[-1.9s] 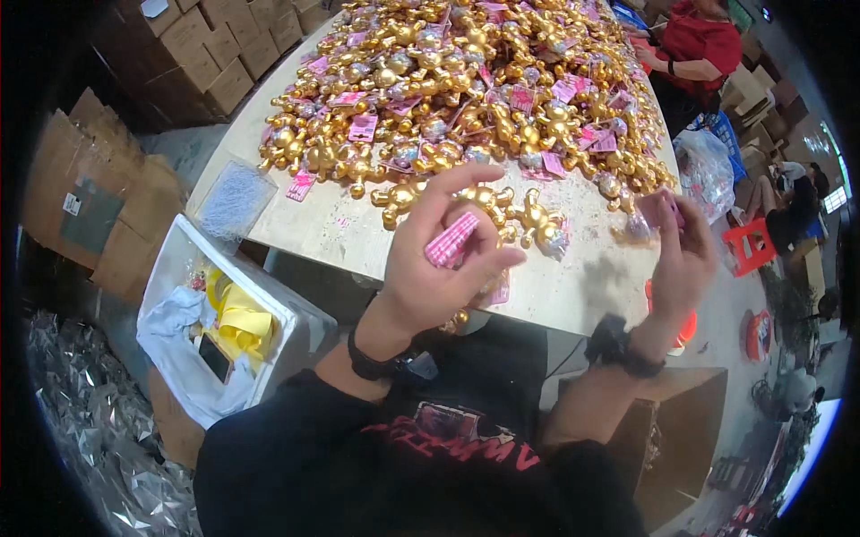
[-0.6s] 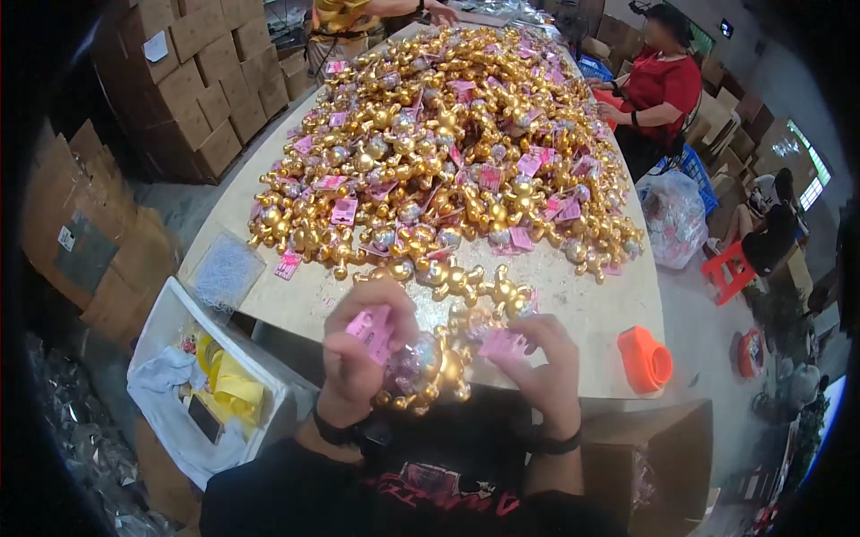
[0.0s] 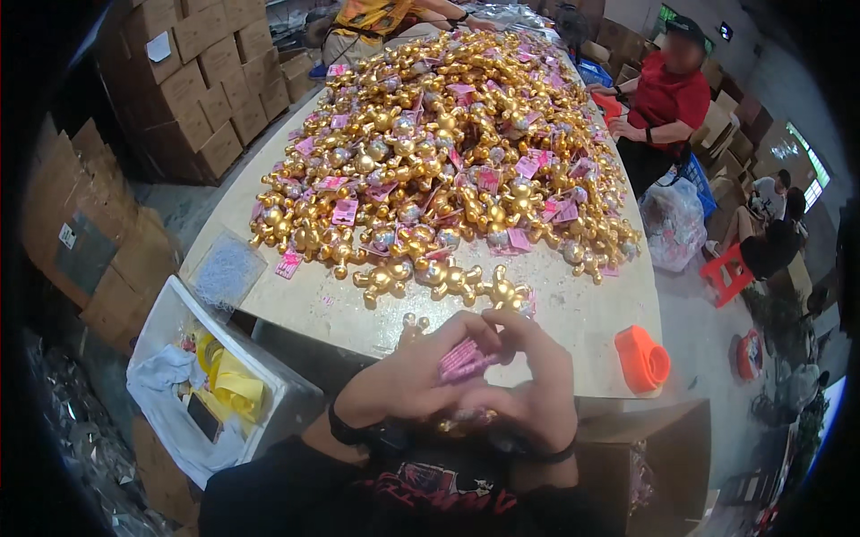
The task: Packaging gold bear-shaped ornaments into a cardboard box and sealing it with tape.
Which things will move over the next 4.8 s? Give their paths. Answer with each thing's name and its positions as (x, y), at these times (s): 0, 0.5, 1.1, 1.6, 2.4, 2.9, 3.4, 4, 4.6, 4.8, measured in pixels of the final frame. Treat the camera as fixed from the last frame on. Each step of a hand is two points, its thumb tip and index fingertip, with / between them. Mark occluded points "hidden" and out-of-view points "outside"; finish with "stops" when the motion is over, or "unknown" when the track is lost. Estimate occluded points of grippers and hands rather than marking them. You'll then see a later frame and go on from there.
bunch of gold bear ornaments with pink tags: (464, 383) (464, 361) (469, 379) (404, 403) (247, 406) (338, 412) (410, 422) (423, 421) (433, 419) (435, 417)
clear tray of pale blue strings: (227, 273) (227, 273) (227, 273) (227, 273) (226, 275) (390, 317) (469, 346) (469, 335) stops
left hand: (479, 384)/(492, 342) (486, 354)/(497, 308) (495, 362)/(509, 311) (429, 359)/(438, 304) (221, 382)/(255, 415) (349, 409)/(361, 418) (451, 415)/(466, 413) (464, 416)/(483, 409) (473, 417)/(490, 410) (478, 407)/(490, 409)
right hand: (453, 403)/(490, 317) (467, 384)/(473, 323) (455, 397)/(479, 334) (404, 386)/(405, 333) (263, 271)/(264, 270) (497, 377)/(483, 363) (552, 374)/(542, 365) (563, 338)/(557, 330) (558, 341)/(553, 343) (566, 335)/(555, 339)

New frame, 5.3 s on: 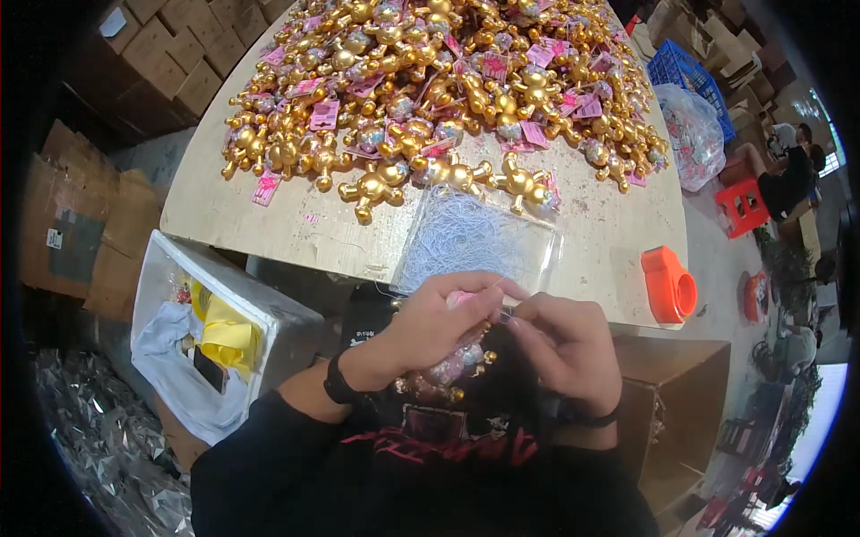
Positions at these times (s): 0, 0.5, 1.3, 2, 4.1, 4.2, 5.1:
bunch of gold bear ornaments with pink tags: (447, 356) (442, 349) (459, 336) (458, 335) (458, 356) (456, 355) (435, 357)
left hand: (497, 292)/(518, 298) (476, 281)/(490, 301) (503, 348)/(512, 282) (497, 395)/(496, 256) (474, 423)/(498, 268) (468, 417)/(493, 269) (437, 335)/(438, 332)
right hand: (515, 327)/(520, 325) (524, 344)/(528, 339) (517, 323)/(524, 319) (484, 334)/(488, 325) (486, 352)/(486, 331) (487, 352)/(486, 332) (465, 356)/(464, 335)

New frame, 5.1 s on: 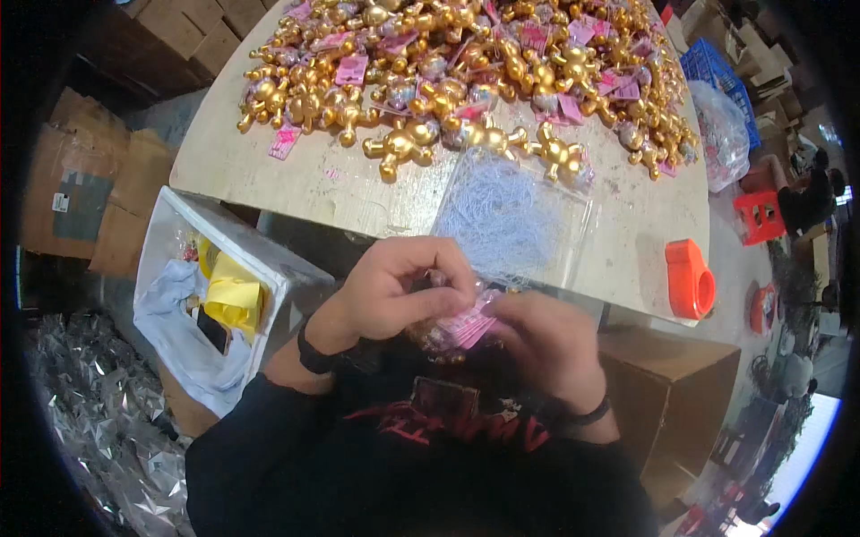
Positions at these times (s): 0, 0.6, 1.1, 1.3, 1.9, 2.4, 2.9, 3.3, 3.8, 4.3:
bunch of gold bear ornaments with pink tags: (457, 329) (425, 310) (424, 296) (430, 295) (447, 291) (444, 304) (427, 316) (446, 323) (461, 321) (470, 318)
thin pale blue string: hidden hidden (451, 262) (456, 251) (505, 264) (506, 283) hidden hidden hidden hidden
left hand: (461, 305)/(462, 301) (414, 300)/(419, 300) (425, 218)/(426, 225) (443, 217)/(445, 216) (454, 226)/(453, 230) (421, 257)/(421, 258) (443, 256)/(454, 250) (476, 288)/(478, 291) (477, 292)/(483, 286) (487, 293)/(499, 285)
right hand: (487, 329)/(489, 307) (442, 317)/(439, 304) (482, 240)/(482, 237) (477, 235)/(477, 231) (567, 254)/(567, 242) (589, 275)/(602, 256) (458, 286)/(448, 248) (492, 286)/(485, 250) (492, 296)/(480, 263) (495, 284)/(485, 247)

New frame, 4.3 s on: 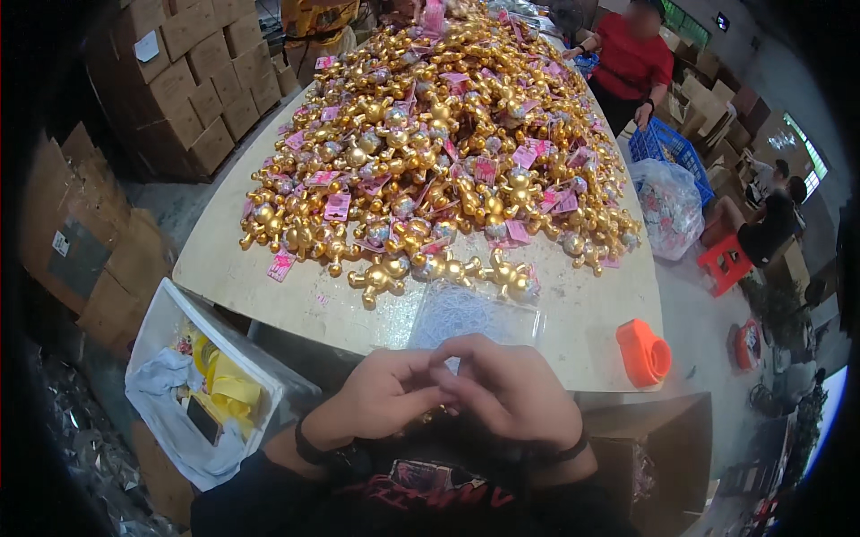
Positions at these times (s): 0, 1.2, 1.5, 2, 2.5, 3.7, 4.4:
bunch of gold bear ornaments with pink tags: (437, 409) (415, 419) (411, 423) (437, 417) (447, 409) (452, 399) (470, 402)
thin pale blue string: hidden (449, 382) (451, 383) (453, 384) (455, 385) (465, 372) (534, 375)
left hand: (449, 391)/(459, 386) (379, 362)/(389, 388) (416, 400)/(438, 386) (420, 381)/(424, 410) (438, 374)/(438, 406) (444, 380)/(440, 368) (458, 401)/(461, 401)
right hand: (451, 383)/(442, 358) (491, 372)/(485, 377) (431, 428)/(420, 419) (429, 392)/(431, 376) (453, 380)/(474, 387) (483, 361)/(487, 365) (624, 336)/(619, 341)

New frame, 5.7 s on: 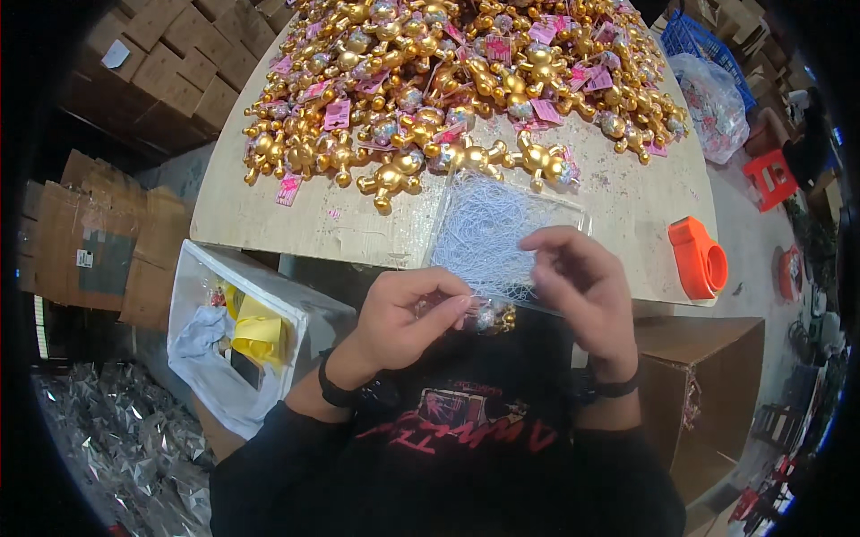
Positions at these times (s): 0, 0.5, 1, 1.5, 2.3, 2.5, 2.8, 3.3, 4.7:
bunch of gold bear ornaments with pink tags: (484, 315) (479, 316) (482, 314) (457, 338) hidden hidden (734, 458) (721, 423) hidden
thin pale blue string: (494, 295) (478, 298) (489, 287) (456, 315) hidden hidden hidden hidden hidden
left hand: (461, 303)/(468, 307) (461, 306)/(468, 308) (454, 294)/(461, 298) (420, 332)/(420, 333) unknown
right hand: (535, 275)/(525, 246) (492, 302)/(479, 280) (522, 283)/(519, 288) (483, 324)/(488, 308) (500, 267)/(497, 257) (500, 248)/(501, 244) (525, 246)/(528, 239) (548, 301)/(557, 274) (745, 399)/(761, 387)

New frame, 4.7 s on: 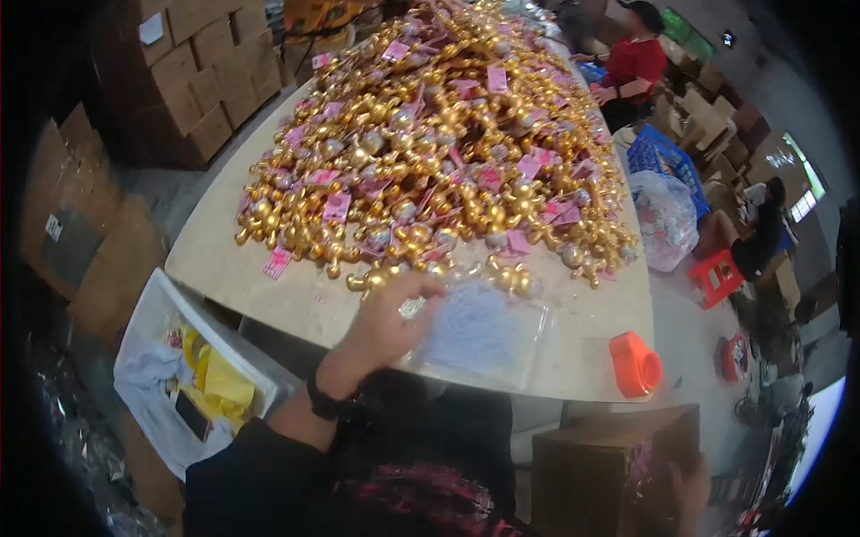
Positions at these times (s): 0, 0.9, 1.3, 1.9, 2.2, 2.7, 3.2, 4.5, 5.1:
small bunch of gold bear ornaments with pink tags: hidden (437, 214) (422, 203) (390, 113) (345, 241) (353, 386) (372, 412) (349, 363) (414, 385)
gold bear ornament with pink tag: hidden (463, 221) (460, 199) (415, 129) hidden hidden hidden hidden hidden
gold bear ornament with pink tag: hidden hidden hidden hidden hidden hidden hidden (615, 187) (428, 386)
left hand: (438, 303)/(440, 290) (427, 209)/(422, 206) (423, 160)/(408, 169) (371, 23)/(399, 40) (289, 92)/(359, 132) (326, 298)/(384, 311) (358, 336)/(399, 329) (373, 337)/(380, 319) (414, 347)/(428, 332)
right hand: (683, 466)/(698, 454) (470, 219)/(473, 204) (458, 177)/(464, 175) (416, 89)/(429, 93) (337, 190)/(362, 151) (364, 388)/(347, 332) (379, 420)/(370, 362) (644, 155)/(645, 172) (422, 329)/(399, 353)

